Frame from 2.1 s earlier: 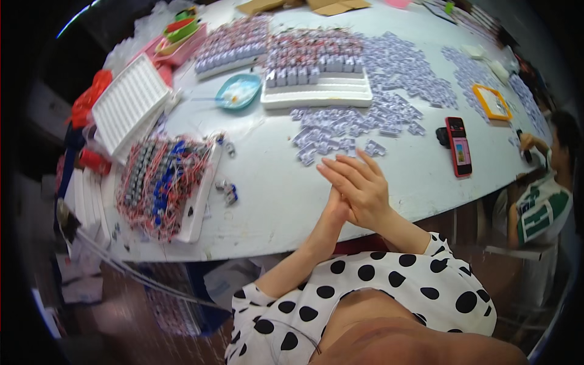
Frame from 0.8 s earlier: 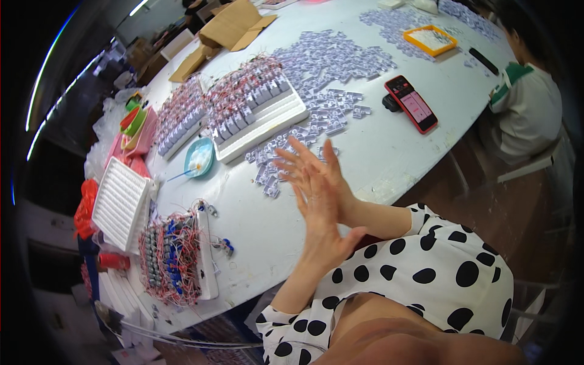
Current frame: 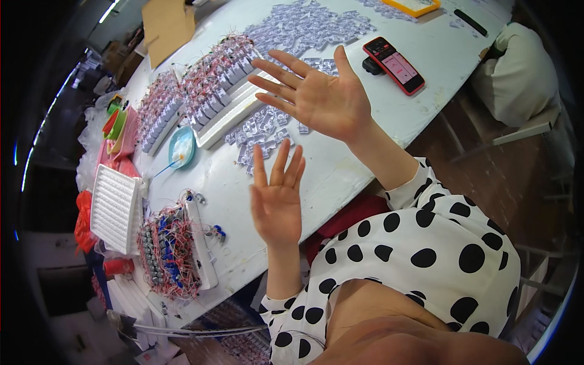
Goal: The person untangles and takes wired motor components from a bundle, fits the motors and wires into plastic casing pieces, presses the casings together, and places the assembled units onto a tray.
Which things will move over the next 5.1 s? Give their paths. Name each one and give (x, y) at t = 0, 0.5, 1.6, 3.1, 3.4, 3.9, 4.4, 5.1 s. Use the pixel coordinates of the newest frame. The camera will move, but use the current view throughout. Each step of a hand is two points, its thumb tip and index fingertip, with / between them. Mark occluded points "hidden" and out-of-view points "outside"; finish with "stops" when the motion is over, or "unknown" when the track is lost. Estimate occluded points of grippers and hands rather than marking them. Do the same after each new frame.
left hand: (245, 184)/(258, 144) (275, 155)/(262, 135) (367, 201)/(329, 155) (263, 222)/(262, 209) (261, 223)/(254, 208) (157, 292)/(150, 286) (201, 247)/(195, 240) (186, 246)/(184, 235)
right hand: (341, 47)/(269, 52) (296, 104)/(230, 127) (305, 121)/(289, 141) (346, 101)/(339, 93) (345, 105)/(335, 96) (345, 100)/(332, 88) (308, 190)/(284, 191) (194, 230)/(192, 229)

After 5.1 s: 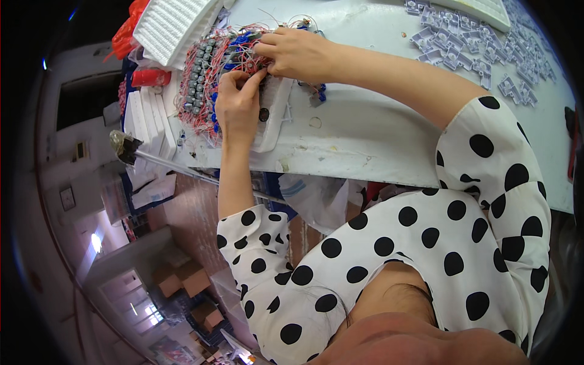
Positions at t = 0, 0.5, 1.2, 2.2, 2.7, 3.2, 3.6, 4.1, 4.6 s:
small motor with blue cap, wires and speaker: hidden hidden hidden hidden (256, 86) (229, 89) (251, 99) (260, 98) (248, 84)
left hand: (255, 86)/(262, 71) (251, 97)/(258, 86) (257, 97)/(255, 92) (251, 101)/(250, 95) (248, 101)/(247, 91) (206, 110)/(197, 107) (259, 130)/(247, 123) (267, 129)/(256, 122) (237, 120)/(228, 117)
right hand: (281, 72)/(277, 69) (278, 67)/(275, 66) (277, 68)/(277, 66) (276, 71)/(277, 68) (269, 69)/(272, 66) (276, 78)/(272, 68) (263, 84)/(249, 84) (266, 92)/(262, 82) (253, 87)/(256, 83)

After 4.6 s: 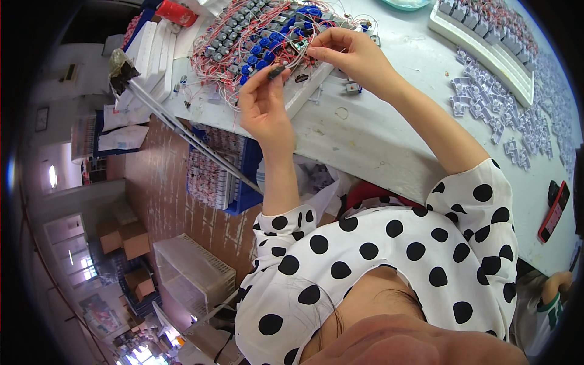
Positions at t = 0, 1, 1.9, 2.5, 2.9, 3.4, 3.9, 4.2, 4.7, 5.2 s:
small motor with blue cap, wires and speaker: (294, 50) (273, 31) (275, 59) (270, 57) (297, 62) (300, 69) (304, 77) (305, 71) (306, 60) (413, 62)
left hand: (276, 77)/(267, 69) (239, 23)/(230, 17) (286, 58)/(270, 47) (243, 57)/(237, 55) (249, 86)/(247, 83) (277, 119)/(275, 116) (345, 124)/(340, 113) (344, 71)/(327, 58) (322, 67)/(308, 53) (444, 103)/(419, 17)
right hand: (308, 53)/(307, 52) (285, 35)/(285, 25) (294, 56)/(294, 48) (313, 46)/(305, 29) (316, 57)/(305, 15) (333, 78)/(326, 55) (348, 75)/(336, 54) (349, 69)/(335, 52) (352, 77)/(340, 49) (429, 162)/(406, 127)

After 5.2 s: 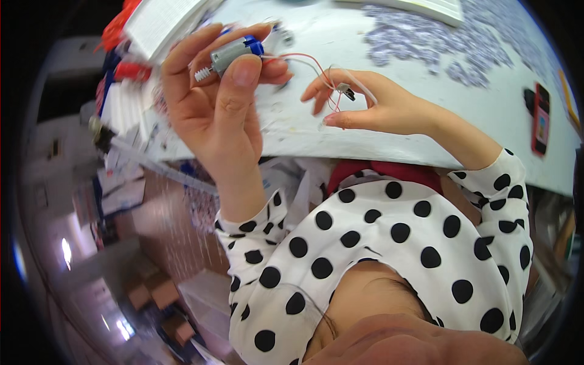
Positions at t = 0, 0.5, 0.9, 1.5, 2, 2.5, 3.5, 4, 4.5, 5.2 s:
small motor with blue cap, wires and speaker: (234, 53) (449, 111) (448, 116) (451, 121) (453, 124) (480, 114) (443, 122) stops
lavender plastic casing base: (459, 73) (459, 73) (459, 73) (459, 73) (459, 73) (459, 73) (436, 124) stops
left hand: (238, 67)/(209, 29) (447, 112)/(448, 104) (445, 121)/(444, 106) (448, 126)/(449, 112) (447, 126)/(448, 113) (438, 73)/(456, 59) (421, 134)/(436, 106) (419, 134)/(436, 108) (366, 48)/(367, 24) outside
right hand: (344, 116)/(309, 96) (499, 123)/(495, 101) (455, 128)/(461, 126) (461, 129)/(460, 125) (457, 133)/(458, 121) (480, 123)/(483, 121) (444, 133)/(447, 122) (446, 134)/(444, 121) (460, 134)/(464, 117) (451, 139)/(460, 120)

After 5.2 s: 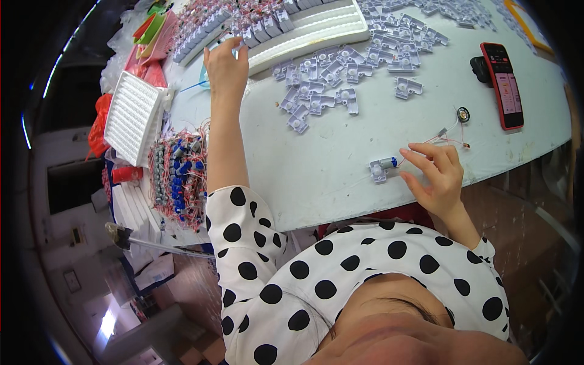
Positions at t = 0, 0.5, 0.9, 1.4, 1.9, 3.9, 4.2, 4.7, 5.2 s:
thin blue applicator stick: (192, 87) (205, 80) (192, 87) stops
translucent white plastic bag: hidden hidden (291, 250) (291, 250) (283, 247) (254, 315) (250, 311) (250, 316) (248, 318)
left hand: (241, 48)/(238, 39) (197, 52)/(194, 49) (272, 78)/(273, 69) (138, 194)/(132, 187) (289, 242)/(286, 238) (334, 202)/(335, 191) (347, 196)/(349, 184) (362, 201)/(366, 186) (381, 213)/(386, 195)
right hand: (405, 171)/(405, 151) (407, 177)/(409, 156) (409, 179)/(410, 158) (424, 176)/(428, 152) (293, 262)/(278, 243) (248, 326)/(261, 320) (245, 322)/(258, 316) (246, 324)/(260, 317) (252, 327)/(270, 320)

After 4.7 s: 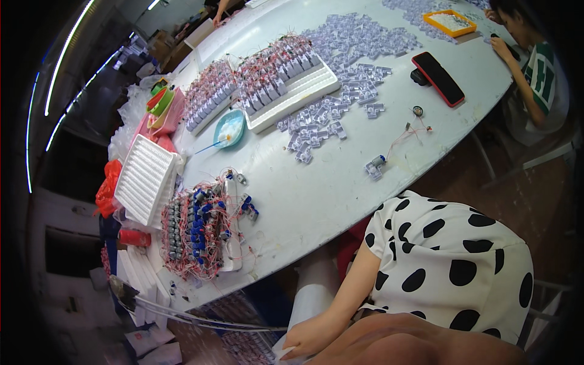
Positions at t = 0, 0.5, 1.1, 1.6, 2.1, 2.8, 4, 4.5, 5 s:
translucent white plastic bag: (284, 352) (285, 350) (294, 332) (310, 295) (316, 298) (307, 299) (303, 286) stops
handful of lavender plastic casing covers: hidden hidden hidden (312, 283) (298, 301) (263, 177) (260, 160) stops
lavender plastic casing cover: hidden hidden hidden hidden hidden hidden (342, 180) (368, 160) (346, 167)
left hand: (370, 225)/(369, 212) (389, 223)/(388, 206) (405, 234)/(412, 207) (323, 285)/(312, 286) (313, 301)/(300, 296) (281, 185)/(265, 175) (333, 189)/(326, 184) (360, 175)/(351, 152) (354, 186)/(348, 170)
right hand: (281, 361)/(295, 357) (288, 362)/(307, 357) (277, 335)/(290, 332) (299, 313)/(303, 309) (334, 337)/(333, 336) (353, 295)/(343, 298) (362, 189)/(348, 165) (375, 156)/(364, 144) (389, 149)/(383, 134)

